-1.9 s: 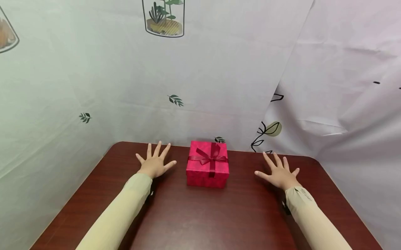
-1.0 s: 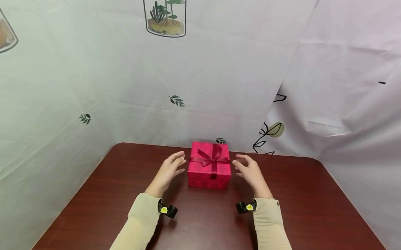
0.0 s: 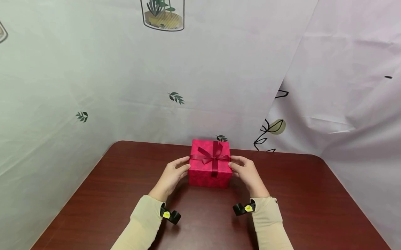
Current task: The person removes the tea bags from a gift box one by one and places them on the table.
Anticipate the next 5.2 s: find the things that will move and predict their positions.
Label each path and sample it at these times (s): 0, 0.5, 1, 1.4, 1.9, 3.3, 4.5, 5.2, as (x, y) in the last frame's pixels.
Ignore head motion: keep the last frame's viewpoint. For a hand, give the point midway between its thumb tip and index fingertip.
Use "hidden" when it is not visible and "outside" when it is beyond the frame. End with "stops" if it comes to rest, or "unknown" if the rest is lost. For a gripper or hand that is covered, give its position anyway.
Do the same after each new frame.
red gift box lid with ribbon bow: (210, 157) (211, 155) (212, 151) (209, 148) (191, 144) (157, 160) stops
left hand: (186, 163) (187, 160) (187, 157) (181, 153) (162, 147) (131, 160) (135, 164) (144, 155)
right hand: (228, 161) (229, 159) (231, 156) (228, 154) (210, 156) (169, 170) (170, 171) (175, 167)

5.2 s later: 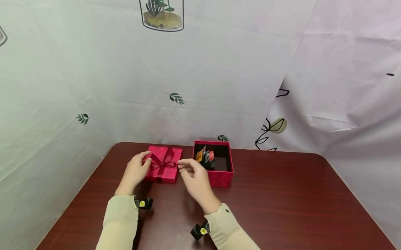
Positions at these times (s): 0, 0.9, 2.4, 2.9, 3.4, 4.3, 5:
tea bag with orange label: (200, 157) (200, 157) (199, 157) (203, 154) (210, 152) (216, 172) (204, 199)
left hand: (145, 156) (189, 163) (192, 166) unknown
right hand: (176, 167) (209, 149) (202, 151) (206, 149) (215, 147) (224, 169) (211, 196)

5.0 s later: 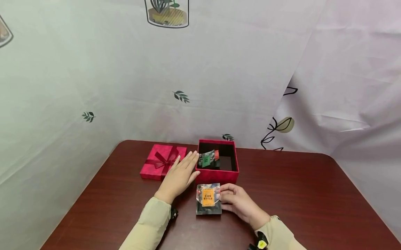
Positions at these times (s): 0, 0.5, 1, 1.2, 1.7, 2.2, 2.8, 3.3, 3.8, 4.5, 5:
tea bag with orange label: (209, 199) (203, 201) (199, 203) stops
tea bag with green label: (206, 160) (206, 160) (206, 160) (206, 160) (206, 160) (206, 160) (206, 160) (206, 160) (205, 160) (207, 156) (210, 153)
right hand: (216, 196) (210, 199) (207, 200) (207, 200) (214, 184) (220, 161) (212, 151) (211, 155) (208, 157) (211, 154) (216, 150)

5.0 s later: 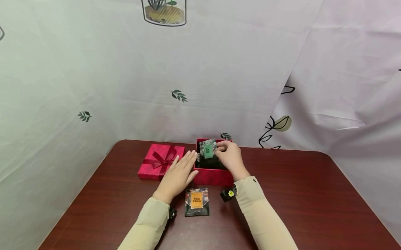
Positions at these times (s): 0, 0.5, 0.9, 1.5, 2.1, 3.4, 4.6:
tea bag with green label: (208, 152) (215, 151) (221, 154) (221, 178) (220, 199) stops
right hand: (214, 150) (224, 151) (231, 155) (231, 178) (228, 199) (227, 203) (222, 166)

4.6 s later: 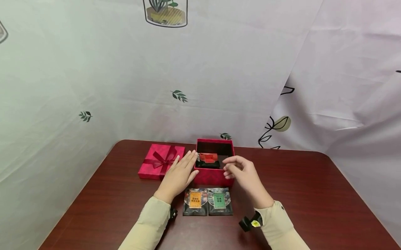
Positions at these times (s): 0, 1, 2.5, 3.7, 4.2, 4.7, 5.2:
tea bag with red label: (209, 160) (208, 160) (206, 158) (205, 155) (210, 152) (218, 154) (228, 160)
right hand: (223, 166) (212, 151) (211, 153) (208, 152) (215, 150) (227, 154) (237, 160)

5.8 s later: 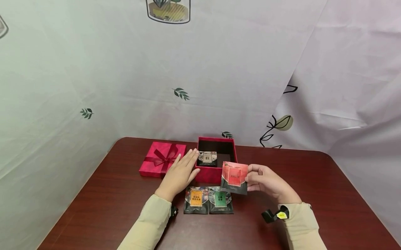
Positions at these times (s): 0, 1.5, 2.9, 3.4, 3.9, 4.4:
tea bag with red label: (234, 178) (245, 199) (243, 202) stops
right hand: (244, 179) (251, 199) (248, 174) (233, 160) (217, 151) (211, 153)

